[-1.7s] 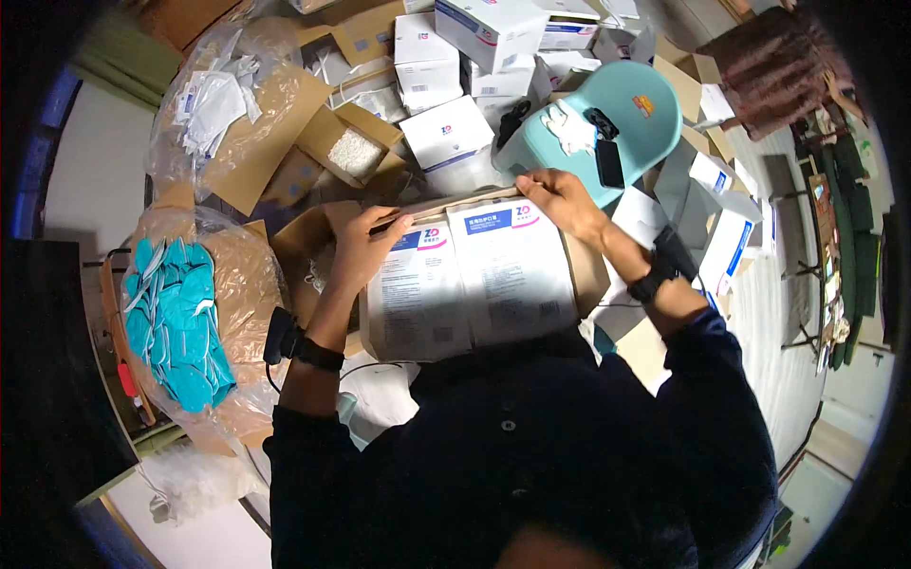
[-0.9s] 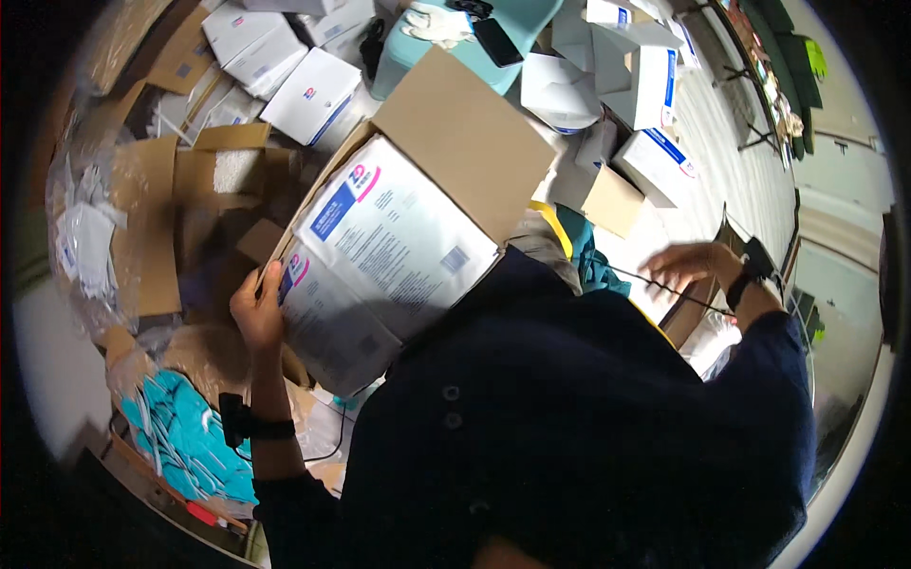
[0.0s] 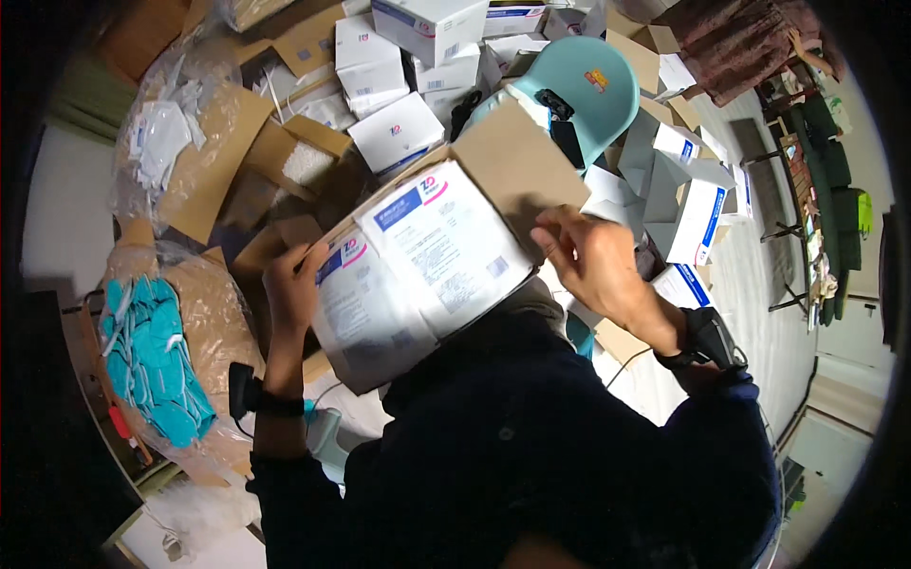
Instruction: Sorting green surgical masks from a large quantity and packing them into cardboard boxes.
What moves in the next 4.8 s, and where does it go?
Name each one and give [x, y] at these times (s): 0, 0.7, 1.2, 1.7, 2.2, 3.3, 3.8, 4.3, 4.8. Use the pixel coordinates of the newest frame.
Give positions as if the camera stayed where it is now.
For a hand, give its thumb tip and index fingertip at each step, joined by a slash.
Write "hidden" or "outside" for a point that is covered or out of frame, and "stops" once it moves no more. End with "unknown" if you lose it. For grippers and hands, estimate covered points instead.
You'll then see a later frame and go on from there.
open white and blue cardboard mask box: [427, 263] [508, 120] [560, 111] [555, 104] stops
bunch of white mask packets: [447, 246] [548, 139] [584, 132] [585, 121] [583, 117] [435, 187] [451, 286] [477, 261] [461, 269]
left hand: [324, 249]/[320, 252] [457, 50]/[456, 36] [455, 137]/[454, 120] [424, 199]/[427, 194] [440, 224]/[446, 221] [434, 196]/[415, 146] [454, 249]/[450, 247] [479, 246]/[477, 242] [448, 255]/[440, 249]
right hand: [539, 241]/[551, 228] [597, 158]/[592, 168] [599, 153]/[589, 163] [575, 113]/[588, 127] [532, 125]/[587, 120] [457, 226]/[464, 180] [457, 229]/[465, 228] [483, 173]/[487, 180] [462, 209]/[468, 206]

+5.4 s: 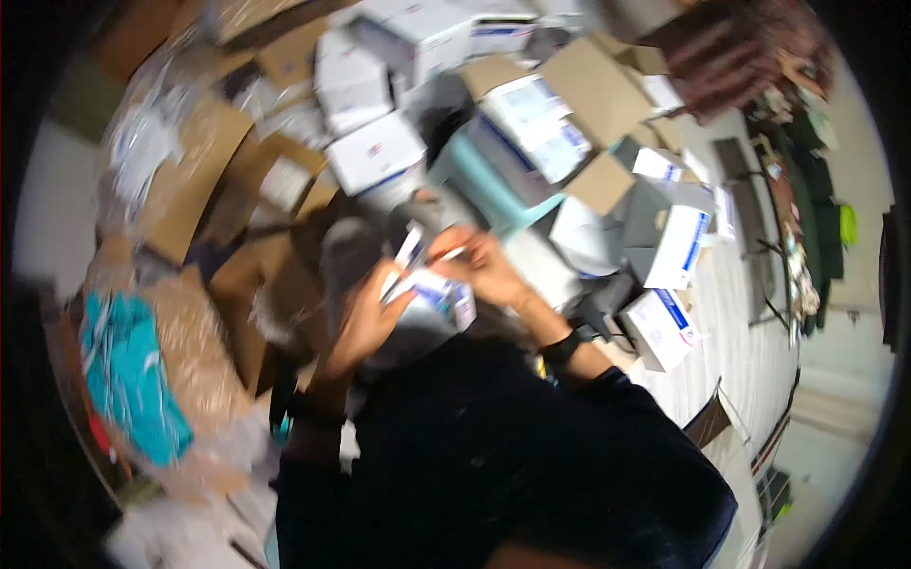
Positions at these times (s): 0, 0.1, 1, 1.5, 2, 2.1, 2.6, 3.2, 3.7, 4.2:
bunch of white mask packets: [424, 310] [421, 314] [445, 279] [406, 301] [414, 320] [417, 322] [443, 299] [431, 325] [424, 316] [473, 266]
left hand: [415, 292]/[403, 273] [417, 296]/[405, 278] [448, 282]/[437, 284] [393, 281]/[380, 287] [408, 295]/[401, 279] [409, 297]/[405, 284] [433, 306]/[424, 302] [407, 314]/[404, 303] [417, 278]/[405, 278] [395, 225]/[404, 220]
right hand: [433, 268]/[436, 265] [416, 282]/[422, 277] [440, 220]/[443, 227] [473, 226]/[473, 216] [421, 283]/[423, 277] [420, 285]/[425, 280] [432, 218]/[439, 232] [410, 278]/[406, 277] [408, 249]/[416, 259] [518, 202]/[514, 207]

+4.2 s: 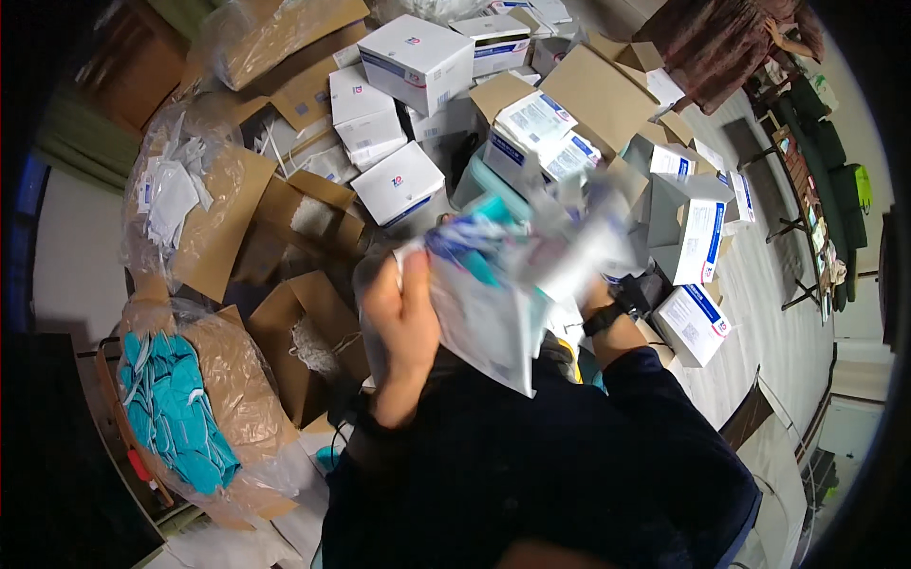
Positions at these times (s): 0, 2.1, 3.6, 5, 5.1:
bunch of white mask packets: [498, 284] [578, 142] [706, 194] [134, 174] [129, 173]
bunch of green masks: [481, 236] [554, 138] [572, 153] stops
left hand: [419, 256]/[427, 250] [534, 153]/[533, 168] [555, 116]/[554, 116] [155, 171]/[158, 185] [147, 162]/[153, 176]
right hand: [535, 216]/[532, 222] [639, 133]/[636, 130] [690, 188]/[683, 186] [442, 214]/[440, 215] [456, 213]/[454, 215]

